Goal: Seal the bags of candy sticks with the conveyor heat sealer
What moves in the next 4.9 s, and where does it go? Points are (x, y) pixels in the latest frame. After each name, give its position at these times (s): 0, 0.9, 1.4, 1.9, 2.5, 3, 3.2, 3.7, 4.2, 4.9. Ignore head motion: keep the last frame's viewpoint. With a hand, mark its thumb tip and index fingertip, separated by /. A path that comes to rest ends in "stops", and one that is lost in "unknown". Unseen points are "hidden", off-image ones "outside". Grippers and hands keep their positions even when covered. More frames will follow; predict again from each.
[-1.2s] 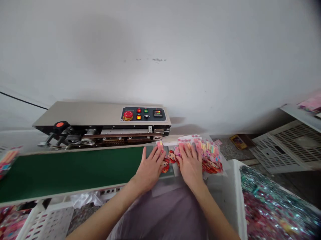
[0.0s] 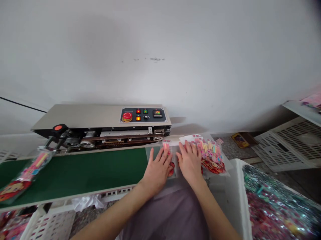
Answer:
clear bag of candy sticks: (168, 159) (107, 165) (107, 165) hidden hidden hidden hidden hidden hidden hidden
clear bag of candy sticks: hidden (173, 158) (174, 157) (171, 158) (136, 158) (80, 167) (80, 167) (80, 167) hidden hidden
clear bag of candy sticks: hidden hidden hidden (187, 155) (173, 155) (174, 158) (174, 159) (171, 158) (160, 155) (87, 166)
left hand: (173, 167)/(173, 155) (173, 164)/(174, 153) (172, 165)/(174, 152) (177, 165)/(178, 153) (164, 162)/(163, 152) (178, 168)/(177, 156) (178, 168)/(177, 156) (175, 167)/(175, 154) (160, 166)/(163, 155) (177, 165)/(181, 158)
right hand: (180, 152)/(180, 144) (181, 154)/(178, 146) (181, 148)/(173, 142) (188, 157)/(184, 149) (175, 151)/(170, 144) (172, 145)/(168, 144) (172, 147)/(168, 144) (188, 153)/(181, 144) (198, 155)/(201, 146) (188, 159)/(191, 146)

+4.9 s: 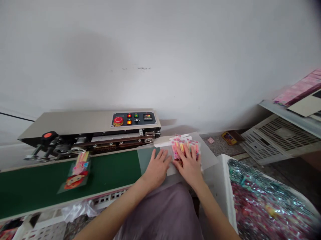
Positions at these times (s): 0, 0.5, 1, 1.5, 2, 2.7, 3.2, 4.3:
clear bag of candy sticks: hidden (186, 150) (188, 151) (187, 149) (180, 156) (158, 159) (147, 160) (14, 185)
left hand: (168, 165)/(171, 157) (182, 151)/(186, 144) (189, 153)/(187, 144) (185, 152)/(185, 144) (185, 161)/(183, 154) (161, 164)/(162, 152) (146, 162)/(148, 152) (168, 156)/(171, 148)
right hand: (178, 158)/(180, 146) (190, 159)/(191, 148) (187, 161)/(190, 149) (195, 158)/(196, 149) (194, 156)/(195, 147) (176, 157)/(176, 148) (166, 155)/(168, 144) (178, 154)/(178, 145)

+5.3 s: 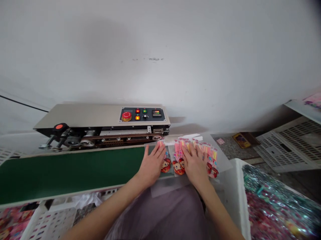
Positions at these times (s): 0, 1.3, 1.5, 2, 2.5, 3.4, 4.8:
clear bag of candy sticks: (164, 157) (11, 170) (11, 170) hidden hidden hidden hidden
clear bag of candy sticks: (178, 159) (167, 158) (166, 157) (164, 157) (132, 159) (132, 159) hidden
clear bag of candy sticks: hidden hidden hidden (178, 158) (170, 157) (171, 157) (66, 168)
clear bag of candy sticks: hidden hidden hidden hidden hidden (181, 159) (155, 157)
left hand: (161, 160)/(166, 150) (169, 162)/(170, 150) (169, 162)/(170, 150) (170, 161)/(170, 149) (165, 162)/(168, 152) (174, 167)/(174, 152) (158, 160)/(157, 149)
right hand: (185, 156)/(182, 146) (173, 148)/(167, 141) (171, 145)/(166, 142) (184, 155)/(182, 147) (174, 155)/(178, 148) (182, 147)/(176, 141) (175, 152)/(172, 144)

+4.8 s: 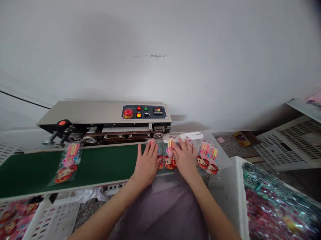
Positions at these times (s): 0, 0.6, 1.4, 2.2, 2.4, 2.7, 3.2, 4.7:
clear bag of candy sticks: (155, 155) (95, 162) hidden hidden hidden hidden hidden hidden
clear bag of candy sticks: (170, 155) (169, 155) (170, 156) (140, 155) (122, 159) (122, 159) (122, 159) hidden
clear bag of candy sticks: hidden (181, 154) (181, 153) (170, 153) (172, 154) (168, 156) (143, 156) hidden
clear bag of candy sticks: hidden hidden hidden (181, 153) (183, 154) (181, 154) (169, 153) (70, 164)
clear bag of candy sticks: hidden hidden hidden hidden hidden (204, 156) (204, 156) (159, 155)
left hand: (159, 157)/(158, 146) (171, 161)/(175, 150) (172, 159)/(174, 147) (153, 154)/(155, 145) (170, 156)/(174, 147) (169, 159)/(171, 147) (159, 155)/(158, 146) (162, 159)/(162, 147)
right hand: (176, 150)/(173, 142) (184, 152)/(186, 145) (186, 153)/(184, 144) (180, 152)/(179, 143) (182, 152)/(182, 143) (181, 152)/(181, 143) (173, 151)/(172, 141) (171, 152)/(170, 143)

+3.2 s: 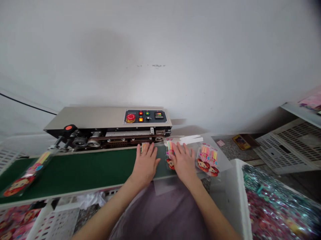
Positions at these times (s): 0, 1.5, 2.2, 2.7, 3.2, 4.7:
clear bag of candy sticks: (171, 155) (77, 167) hidden hidden hidden hidden
clear bag of candy sticks: (204, 158) (162, 158) (94, 165) (94, 165) hidden hidden
clear bag of candy sticks: hidden (174, 157) (165, 157) (120, 161) (120, 161) hidden
clear bag of candy sticks: (213, 163) (213, 163) (191, 155) (182, 155) (183, 157) (127, 168)
left hand: (161, 157)/(160, 149) (164, 161)/(165, 150) (168, 162)/(169, 151) (181, 166)/(181, 154) (186, 167)/(186, 156) (173, 183)/(175, 172)
right hand: (175, 153)/(174, 144) (173, 155)/(172, 146) (181, 157)/(182, 149) (188, 151)/(185, 145) (189, 148)/(185, 144) outside

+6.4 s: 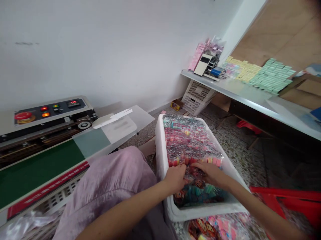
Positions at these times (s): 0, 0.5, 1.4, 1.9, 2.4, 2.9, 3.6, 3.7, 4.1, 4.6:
bunch of candy stick bags: (193, 173) (194, 171) (144, 130) (125, 124) (126, 125) (134, 127) (130, 131) stops
left hand: (188, 182)/(185, 171) (186, 176)/(187, 170) (124, 126)/(128, 121) (100, 119)/(106, 115) (106, 120)/(109, 116) (112, 122)/(114, 117) (110, 140)/(111, 129) (108, 138)/(108, 128) stops
right hand: (202, 177)/(191, 168) (206, 170)/(195, 166) (147, 117)/(143, 116) (126, 109)/(121, 110) (125, 111)/(121, 111) (127, 114)/(123, 113) (126, 112)/(124, 110) (125, 113)/(124, 110) (121, 119)/(121, 113) (106, 123)/(98, 127)

